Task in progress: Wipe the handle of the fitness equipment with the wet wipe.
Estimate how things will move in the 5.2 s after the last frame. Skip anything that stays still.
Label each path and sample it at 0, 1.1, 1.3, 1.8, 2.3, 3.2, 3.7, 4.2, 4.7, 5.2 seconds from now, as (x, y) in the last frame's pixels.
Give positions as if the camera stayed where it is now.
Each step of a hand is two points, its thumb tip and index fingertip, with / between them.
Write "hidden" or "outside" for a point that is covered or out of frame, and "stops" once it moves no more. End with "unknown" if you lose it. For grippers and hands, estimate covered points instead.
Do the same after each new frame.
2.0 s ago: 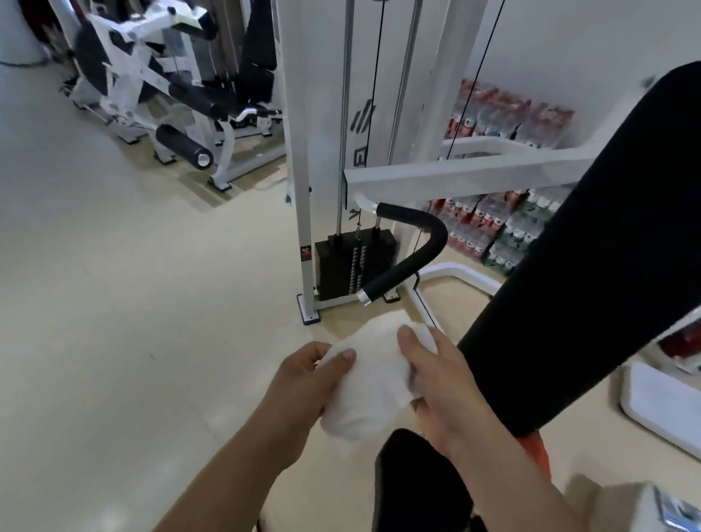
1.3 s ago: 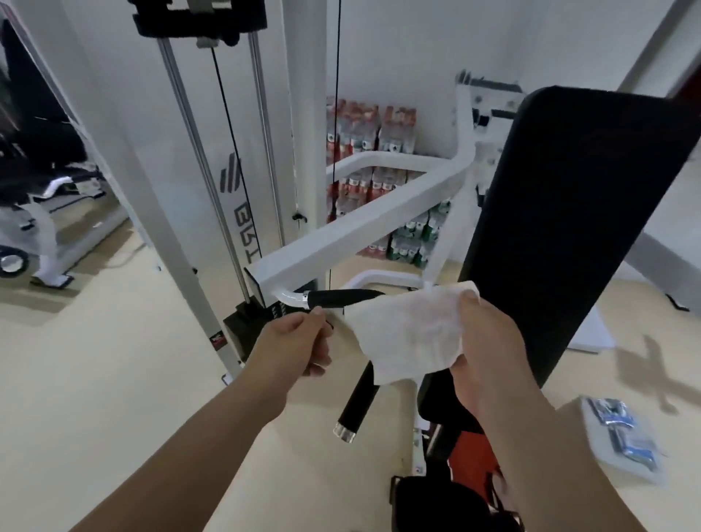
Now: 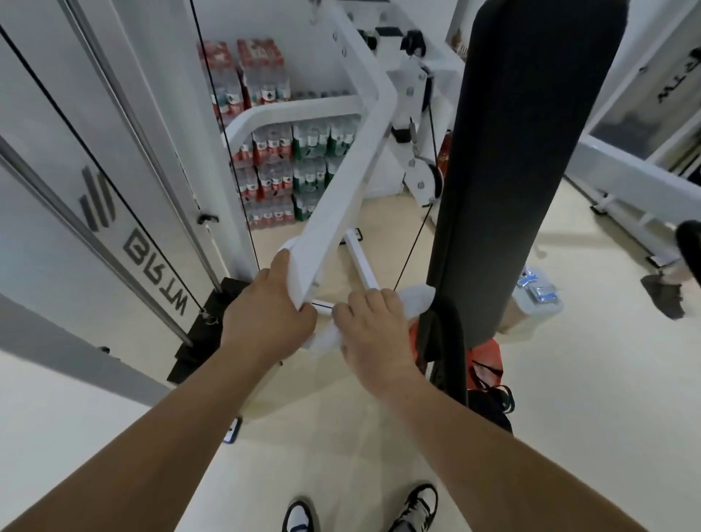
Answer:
white wet wipe: (403, 305) (371, 317) (400, 302) (386, 312) (379, 315) (352, 326) (397, 301) (399, 301) (421, 308) (382, 311)
left hand: (307, 298)/(282, 245) (306, 295)/(289, 253) (306, 294)/(287, 251) (305, 296)/(291, 258) (306, 295)/(288, 261) (307, 296)/(287, 260) (307, 294)/(286, 260) (306, 294)/(285, 262) stops
right hand: (367, 336)/(357, 329) (394, 316)/(393, 310) (359, 348)/(351, 343) (367, 321)/(364, 320) (393, 309)/(390, 304) (373, 317)/(370, 312) (339, 331)/(332, 331) (344, 327)/(342, 335) (388, 307)/(386, 303) (400, 302)/(400, 302)

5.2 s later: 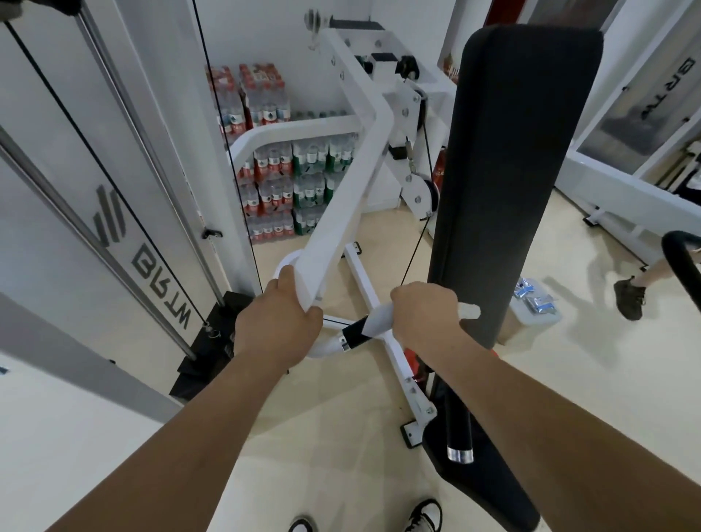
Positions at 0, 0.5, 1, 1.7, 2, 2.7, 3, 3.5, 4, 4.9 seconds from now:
white wet wipe: (383, 319) (365, 329) (336, 343) (330, 342) (404, 310) (401, 310) (372, 327) (340, 344) (411, 307) (402, 309)
left hand: (314, 302)/(292, 276) (308, 309)/(321, 285) (310, 308)/(321, 287) (311, 307)/(323, 286) (312, 308)/(322, 288) (312, 306)/(323, 288) (311, 305)/(323, 289) (312, 304)/(324, 289) (311, 303)/(322, 290) (312, 323)/(331, 305)
right hand: (401, 311)/(401, 311) (389, 327)/(390, 326) (361, 336)/(359, 336) (358, 345)/(357, 342) (361, 333)/(352, 340) (364, 339)/(357, 342) (391, 324)/(385, 317) (356, 332)/(349, 327) (354, 329)/(352, 329) (355, 340)/(349, 341)

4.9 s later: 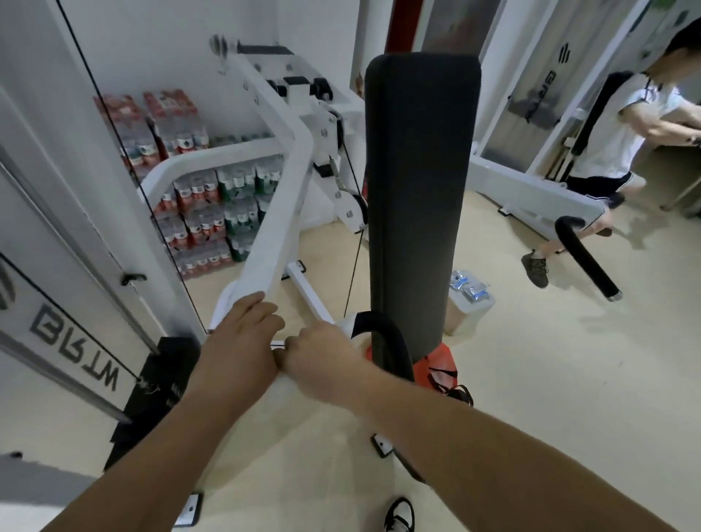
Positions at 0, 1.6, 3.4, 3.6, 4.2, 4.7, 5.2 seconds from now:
white wet wipe: (346, 327) (404, 400) (377, 321) (400, 367) (360, 324) (354, 315) (398, 351)
left hand: (256, 358)/(274, 336) (245, 361)/(270, 354) (261, 342)/(269, 335) (262, 341)/(269, 334) (266, 343)/(272, 330) (257, 338)/(273, 326) (252, 336)/(270, 319)
right hand: (304, 368)/(298, 370) (391, 425)/(399, 431) (375, 332)/(376, 335) (386, 394)/(396, 388) (373, 329)/(372, 314) (310, 350)/(304, 354) (381, 369)/(392, 379)

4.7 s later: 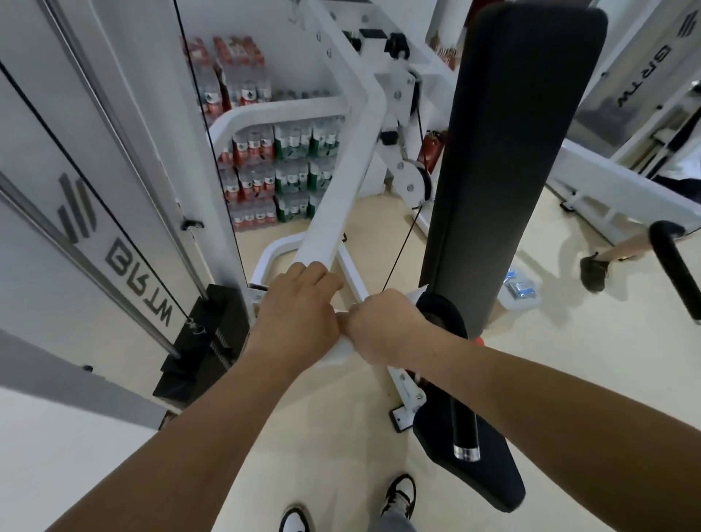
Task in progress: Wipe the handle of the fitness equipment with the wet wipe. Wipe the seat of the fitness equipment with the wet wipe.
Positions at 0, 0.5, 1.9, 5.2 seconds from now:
white wet wipe: (414, 296) (454, 341) outside hidden
left hand: (318, 304)/(332, 294) (312, 301)/(330, 286) outside unknown
right hand: (365, 324)/(357, 327) (433, 355)/(444, 367) outside/(691, 528) (503, 451)/(486, 459)

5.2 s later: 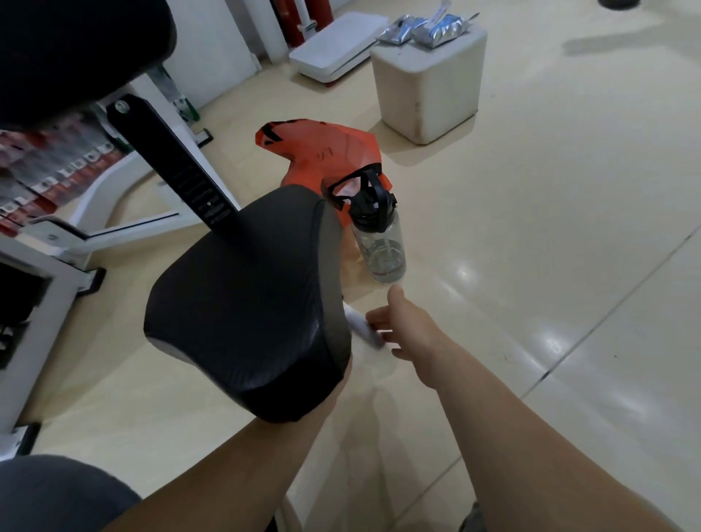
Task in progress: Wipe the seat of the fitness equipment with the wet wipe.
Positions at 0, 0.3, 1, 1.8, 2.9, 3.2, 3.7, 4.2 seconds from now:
white wet wipe: hidden (361, 328) (379, 340) (371, 319) (370, 319) (383, 333) (383, 329) (480, 425)
right hand: (398, 285)/(368, 319) (394, 284)/(378, 327) (423, 297)/(404, 329) (412, 305)/(407, 331) (411, 312)/(412, 333) (417, 314)/(415, 333) (419, 315)/(413, 334) (473, 274)/(467, 303)

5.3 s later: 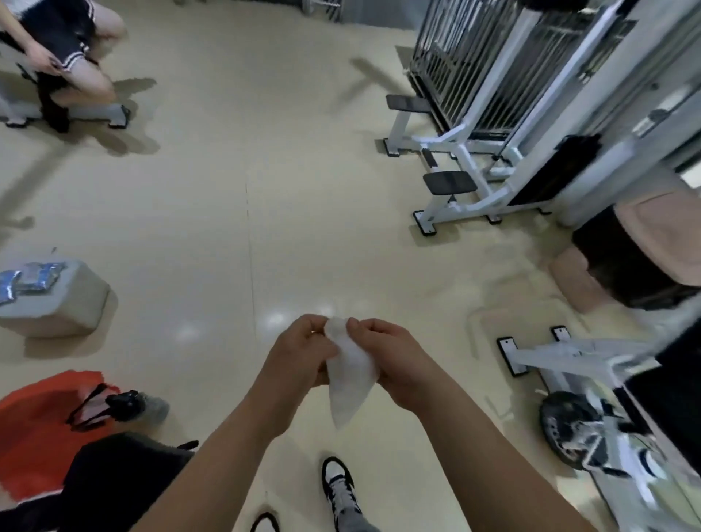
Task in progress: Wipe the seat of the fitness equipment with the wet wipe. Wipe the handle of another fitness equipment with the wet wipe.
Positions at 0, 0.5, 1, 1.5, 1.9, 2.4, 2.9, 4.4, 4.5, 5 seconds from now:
white wet wipe: (348, 371) (529, 478) outside outside outside outside outside hidden hidden hidden
left hand: (333, 340)/(340, 337) (543, 443)/(512, 440) outside outside outside outside outside unknown
right hand: (347, 323)/(344, 340) (540, 419)/(532, 430) outside outside outside outside unknown

